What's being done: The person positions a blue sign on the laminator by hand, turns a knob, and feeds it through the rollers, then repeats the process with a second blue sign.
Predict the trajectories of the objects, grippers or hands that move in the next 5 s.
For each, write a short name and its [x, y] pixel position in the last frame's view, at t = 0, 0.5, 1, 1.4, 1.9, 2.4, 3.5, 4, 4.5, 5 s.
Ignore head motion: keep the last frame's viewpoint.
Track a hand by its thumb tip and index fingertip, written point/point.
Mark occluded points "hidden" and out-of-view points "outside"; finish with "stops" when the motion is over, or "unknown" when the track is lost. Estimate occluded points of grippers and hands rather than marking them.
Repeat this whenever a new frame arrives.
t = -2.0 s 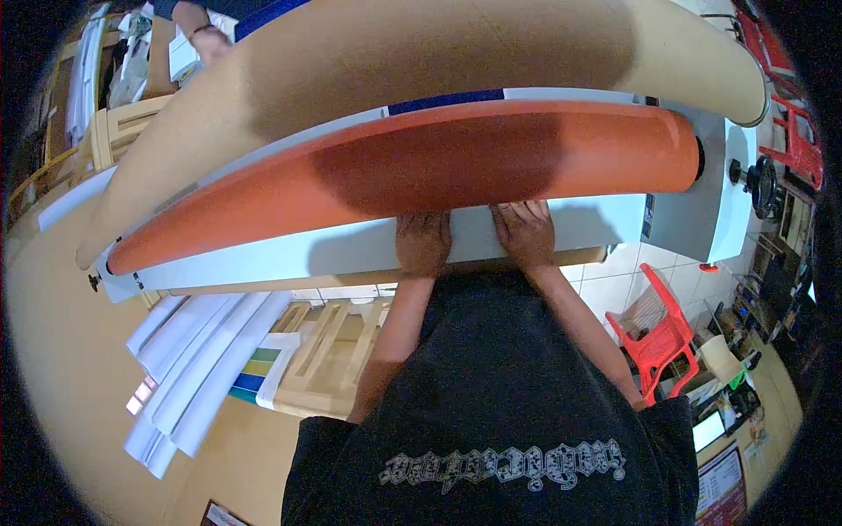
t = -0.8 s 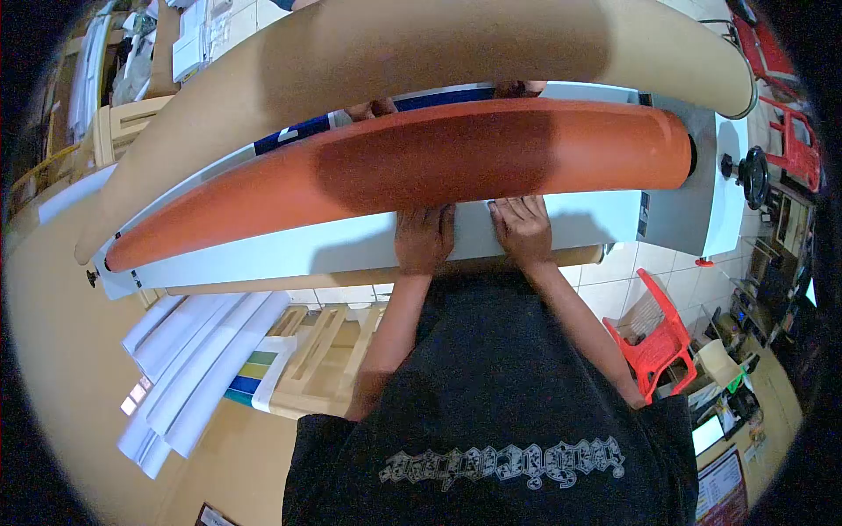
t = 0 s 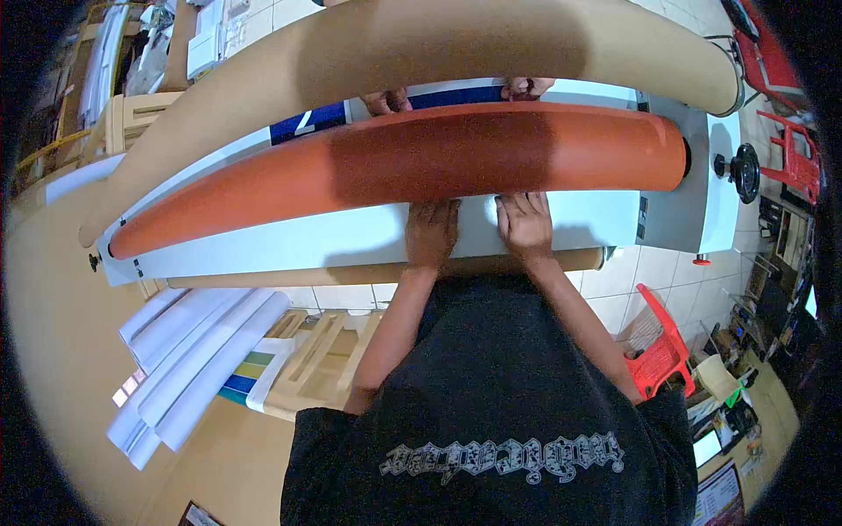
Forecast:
left hand: [455, 207]/[449, 195] [456, 206]/[450, 188] [426, 213]/[416, 192] [373, 217]/[356, 197] [393, 246]/[376, 223] unknown
right hand: [497, 204]/[504, 196] [507, 206]/[511, 191] [558, 222]/[569, 195] [545, 244]/[550, 223] outside outside outside [725, 270]/[742, 238] [755, 129]/[757, 117] [732, 146]/[728, 126]

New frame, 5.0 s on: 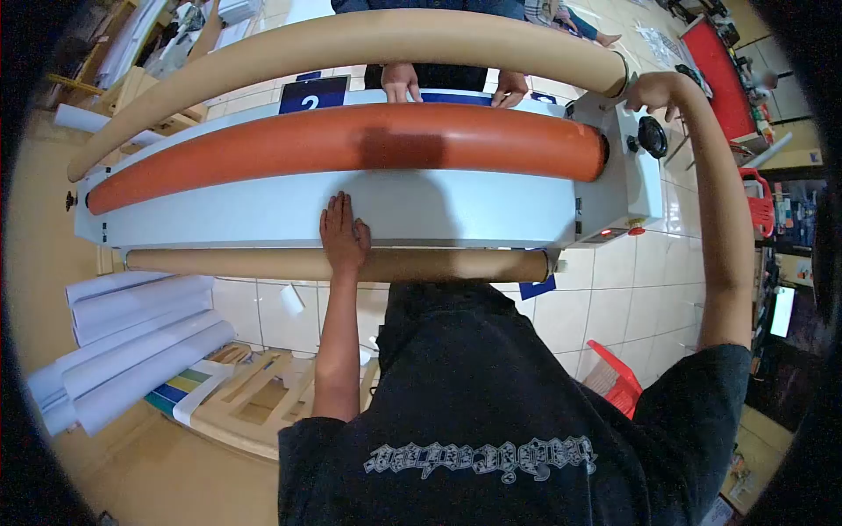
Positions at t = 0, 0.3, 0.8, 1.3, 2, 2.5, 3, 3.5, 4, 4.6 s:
left hand: [358, 223]/[345, 196] [358, 223]/[347, 196] [351, 216]/[342, 194] [280, 199]/[257, 211] stops
right hand: [630, 110]/[631, 106] [647, 162]/[636, 118] [634, 133]/[640, 106] [636, 115]/[647, 114] [639, 112]/[646, 105] stops

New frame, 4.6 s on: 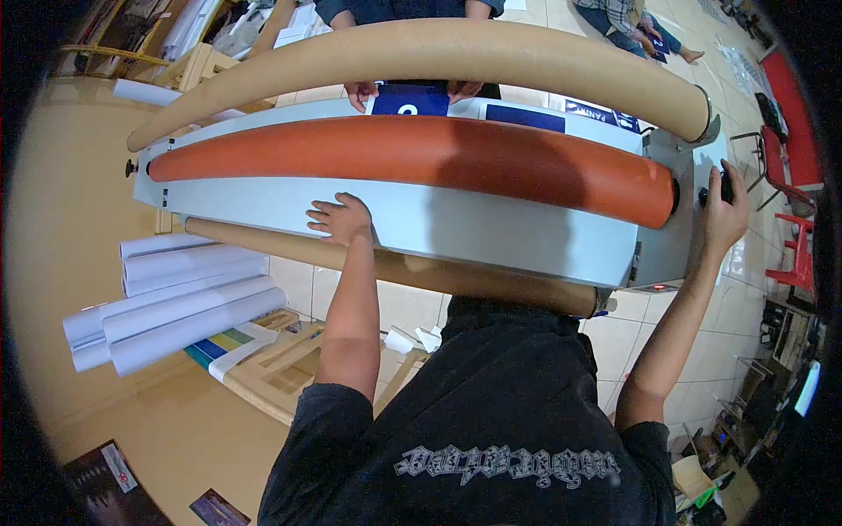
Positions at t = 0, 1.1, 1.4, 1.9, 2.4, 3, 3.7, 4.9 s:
left hand: [338, 195]/[312, 205] [355, 208]/[332, 204] [436, 242]/[413, 222] [472, 266]/[450, 239] stops
right hand: [719, 168]/[726, 161] [710, 199]/[721, 164] [709, 195]/[719, 166] stops

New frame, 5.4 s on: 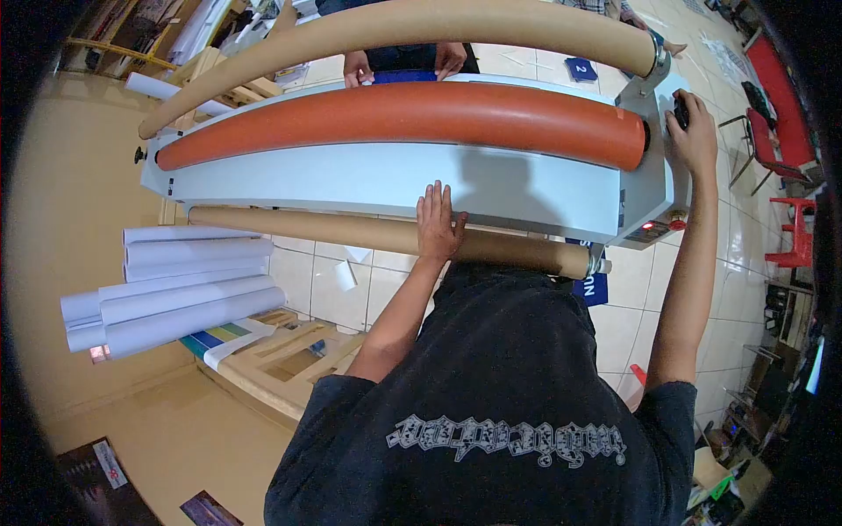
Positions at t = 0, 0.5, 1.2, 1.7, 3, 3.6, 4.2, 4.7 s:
right hand: [671, 113]/[677, 92] [673, 92]/[693, 98] [673, 95]/[710, 130] [705, 140]/[679, 100] [677, 124]/[697, 108] [675, 126]/[697, 114] [681, 99]/[707, 115] [676, 115]/[690, 99]

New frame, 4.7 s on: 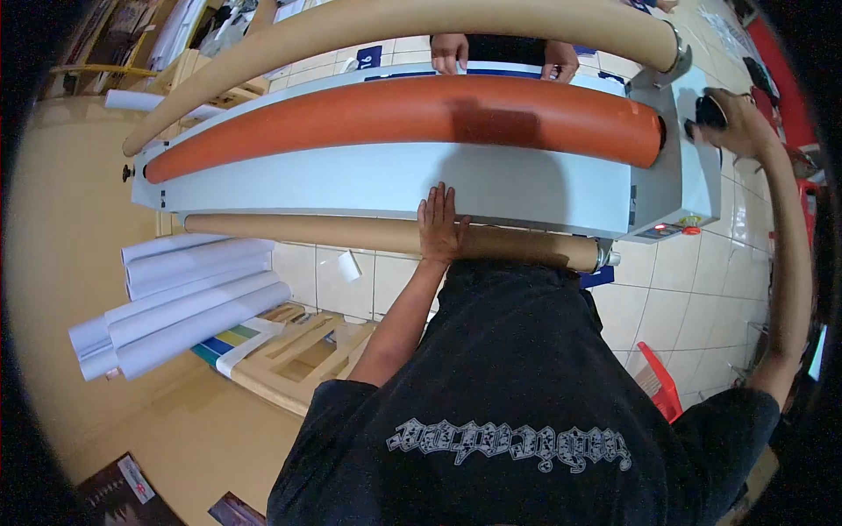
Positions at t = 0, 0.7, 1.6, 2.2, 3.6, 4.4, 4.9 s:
right hand: [698, 121]/[712, 101] [698, 112]/[699, 83] [716, 93]/[740, 131] [712, 128]/[685, 69] [697, 119]/[706, 93] [712, 163]/[695, 99] [712, 161]/[693, 96]

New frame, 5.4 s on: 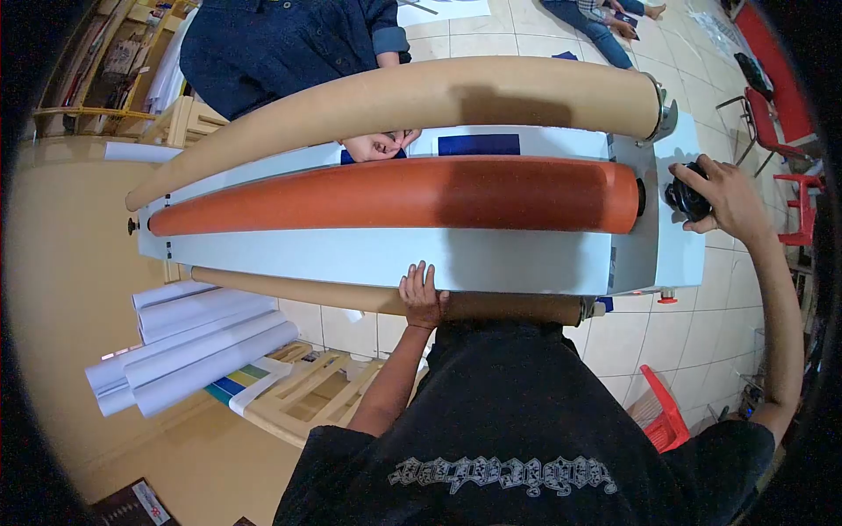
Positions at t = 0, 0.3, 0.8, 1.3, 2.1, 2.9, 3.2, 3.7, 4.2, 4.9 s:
left hand: [448, 289]/[429, 266] [445, 289]/[429, 267] [486, 259]/[463, 227] [485, 257]/[463, 221] [487, 257]/[462, 223] [487, 256]/[463, 229] [489, 258]/[464, 230] [487, 257]/[462, 229] [488, 256]/[463, 227] [504, 114]/[501, 105]
right hand: [692, 238]/[678, 166] [690, 228]/[677, 167] [693, 223]/[673, 166] [686, 225]/[672, 168] [517, 139]/[514, 121] [502, 118]/[506, 97] [507, 121]/[512, 100] [509, 116]/[514, 93] [507, 114]/[513, 91] [505, 131]/[504, 104]

